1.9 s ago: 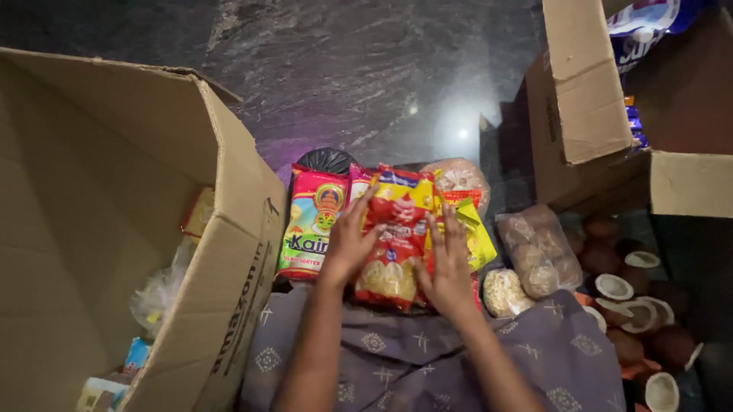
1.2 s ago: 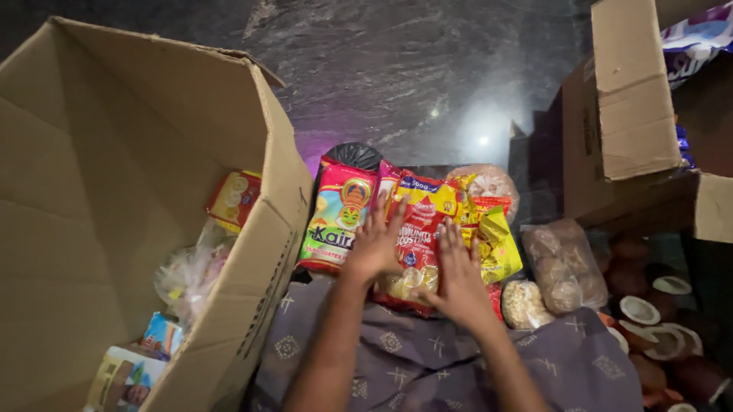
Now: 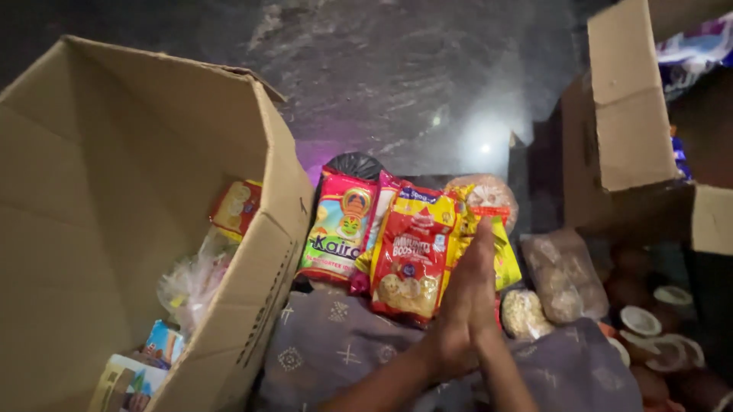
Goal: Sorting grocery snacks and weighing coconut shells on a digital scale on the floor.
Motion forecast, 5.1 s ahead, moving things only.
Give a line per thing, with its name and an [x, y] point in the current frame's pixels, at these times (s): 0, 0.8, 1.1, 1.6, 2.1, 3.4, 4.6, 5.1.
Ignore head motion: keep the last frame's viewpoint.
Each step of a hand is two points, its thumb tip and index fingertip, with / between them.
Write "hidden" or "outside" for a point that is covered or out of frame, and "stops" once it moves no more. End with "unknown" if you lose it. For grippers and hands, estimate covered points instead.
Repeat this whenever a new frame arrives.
left hand: [505, 327]/[481, 251] [525, 331]/[525, 266] [506, 296]/[495, 243] [496, 294]/[509, 284] [487, 279]/[494, 235] [444, 248]/[457, 231] [409, 299]/[415, 278] outside
right hand: [486, 288]/[484, 240] [507, 270]/[488, 224] [515, 287]/[508, 217] [458, 296]/[428, 277] [450, 292]/[433, 246] [473, 258]/[478, 226] [416, 287]/[420, 285] [92, 371]/[60, 365]

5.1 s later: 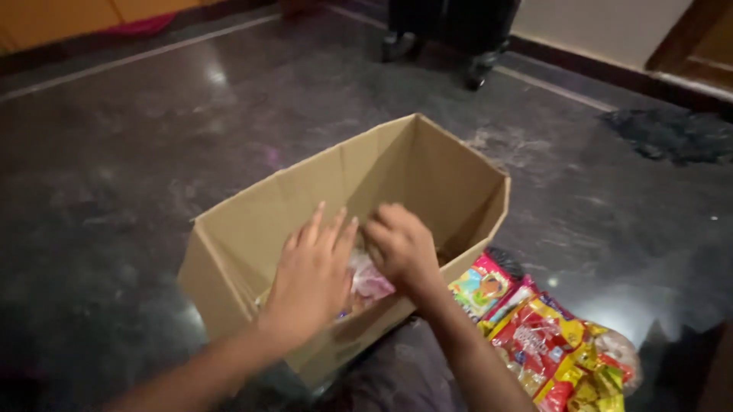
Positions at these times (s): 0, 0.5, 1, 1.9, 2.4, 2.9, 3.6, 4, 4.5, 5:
knotted clear plastic bag of groceries: [366, 280] [366, 280] [366, 280] [360, 279] [330, 266] [402, 218] [614, 349] [628, 384] [602, 388] [600, 377]
left hand: [349, 271]/[352, 218] [371, 229]/[370, 222] [364, 257]/[363, 254] [355, 284]/[356, 283] [347, 247]/[353, 246] [409, 199]/[436, 181] [703, 361]/[729, 359] [659, 381]/[677, 383] [601, 391]/[618, 374] [534, 302]/[584, 319]
right hand: [367, 240]/[364, 226] [371, 289]/[366, 234] [371, 293]/[363, 248] [373, 287]/[363, 267] [376, 291]/[372, 251] [416, 264]/[469, 182] outside/[662, 361] outside/[713, 392] [632, 387]/[669, 380] [518, 332]/[534, 300]

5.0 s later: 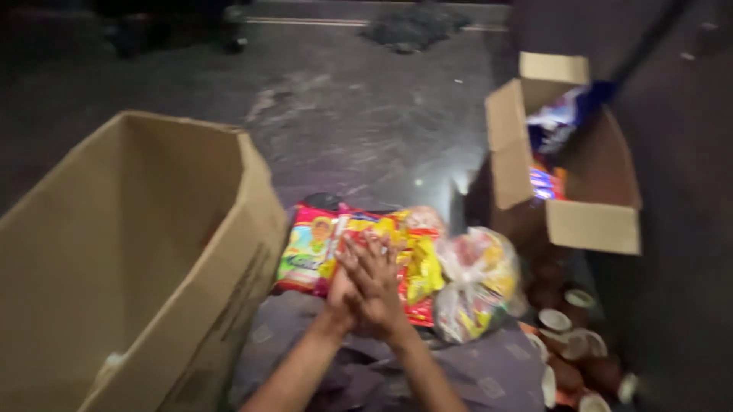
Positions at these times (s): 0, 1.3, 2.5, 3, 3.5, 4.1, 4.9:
pale blue packet with a man's portrait: [126, 384] [126, 384] [161, 372] [171, 361] [175, 301] [188, 296] [187, 288]
blue Annapurna salt packet: [173, 349] [173, 349] [173, 349] [173, 349] [173, 349] [173, 349] [135, 347]
left hand: [348, 246]/[388, 238] [187, 233]/[185, 206] [199, 344]/[206, 336] [196, 347]/[202, 334] [215, 282]/[219, 266] [208, 315]/[211, 305] [182, 315]/[186, 314]
right hand: [350, 280]/[352, 243] [215, 262]/[195, 207] [228, 305]/[185, 256] [233, 313]/[200, 264] [235, 285]/[240, 268] [244, 276]/[248, 268] [239, 276]/[243, 271]

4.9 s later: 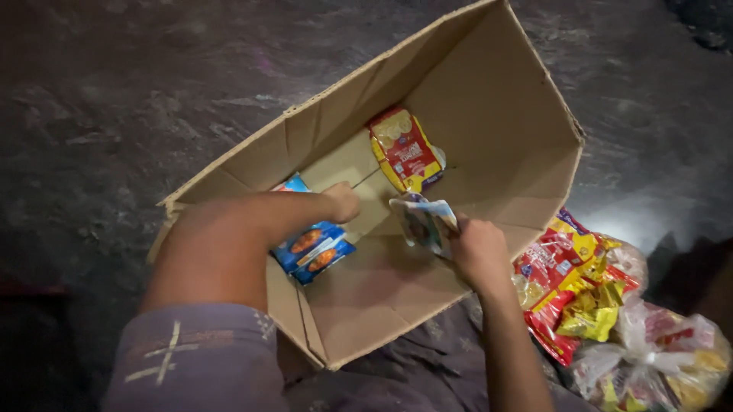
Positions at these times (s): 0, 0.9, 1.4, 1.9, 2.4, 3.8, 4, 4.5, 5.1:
pale blue packet with a man's portrait: [426, 224] [446, 231] [579, 237] [732, 318] [653, 347] [662, 338] stops
blue Annapurna salt packet: [304, 223] [353, 216] [545, 261] [701, 276] outside [627, 358] stops
red and yellow Immunity Boosting packet: [405, 150] [405, 150] [405, 150] [405, 150] [405, 150] [405, 150] [405, 150] [407, 163] [428, 158]
left hand: [341, 214]/[341, 214] [365, 203]/[373, 194] [544, 225]/[548, 220] [696, 266]/[721, 254] outside [491, 156]/[484, 158] [449, 176]/[444, 181] [433, 189]/[426, 192] [478, 145]/[467, 150]
right hand: [455, 232]/[457, 228] [464, 237]/[466, 243] [550, 247]/[554, 235] [716, 345]/[723, 337] [652, 363]/[656, 357] [504, 201]/[499, 185] [468, 173]/[463, 163] [468, 197]/[470, 183] [466, 186]/[465, 179]

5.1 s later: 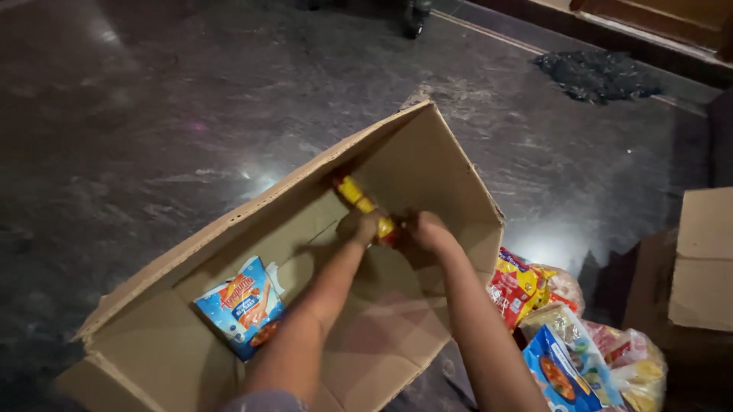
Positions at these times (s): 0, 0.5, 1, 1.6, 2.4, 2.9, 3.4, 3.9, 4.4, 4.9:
large Amazon cardboard box: [309, 280] [309, 280] [309, 280] [309, 280] [287, 285] [285, 211] [302, 216] [298, 276] stops
blue Annapurna salt packet: [243, 307] [243, 307] [243, 307] [243, 307] [243, 307] [243, 307] [243, 307] [235, 265] [250, 292] [258, 292]
red and yellow Immunity Boosting packet: [365, 208] [418, 200] [544, 274] [555, 331] [497, 316] stops
left hand: [409, 191]/[402, 195] [433, 216]/[412, 215] [542, 313]/[526, 236] outside/[568, 340] [519, 268]/[523, 249] [284, 242]/[282, 237] [303, 237]/[297, 227] [260, 262]/[260, 247] [253, 285]/[248, 255] [273, 294]/[270, 282]
right hand: [405, 229]/[404, 222] [438, 190]/[411, 198] [566, 264]/[548, 239] [570, 401]/[572, 341] [542, 265]/[541, 245] [433, 246]/[418, 239] [328, 262]/[317, 260] [323, 313]/[298, 260] [361, 294]/[347, 255] [352, 300]/[342, 255]

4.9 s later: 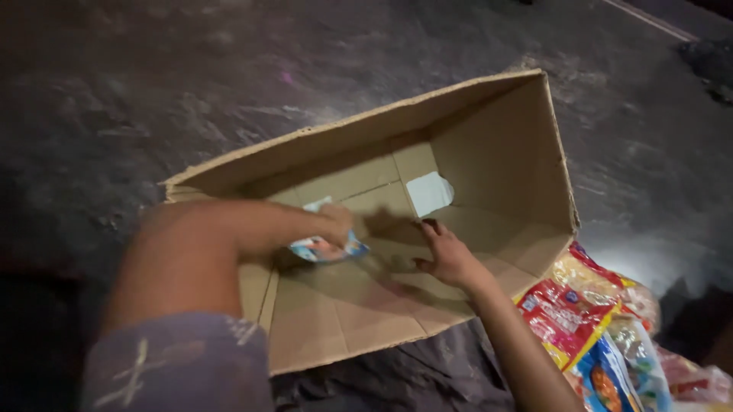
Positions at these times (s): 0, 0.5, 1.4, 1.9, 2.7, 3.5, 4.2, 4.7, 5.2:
large Amazon cardboard box: [384, 217] [384, 217] [384, 217] [384, 217] [377, 197] [369, 189] [369, 195] [343, 163] [319, 121]
blue Annapurna salt packet: [326, 237] [472, 221] [602, 327] [593, 335] [614, 327] [600, 310] [601, 323] [587, 333] [599, 338]
left hand: [339, 242]/[338, 231] [499, 204]/[509, 194] [537, 291]/[590, 279] [557, 355]/[597, 327] [547, 356]/[591, 338] [547, 349]/[589, 332] [568, 328]/[588, 283] [542, 249]/[544, 199] [562, 322]/[542, 291]
right hand: [415, 264]/[415, 220] [475, 237]/[489, 239] [585, 323]/[595, 310] [589, 342]/[613, 333] [593, 345]/[628, 348] unknown

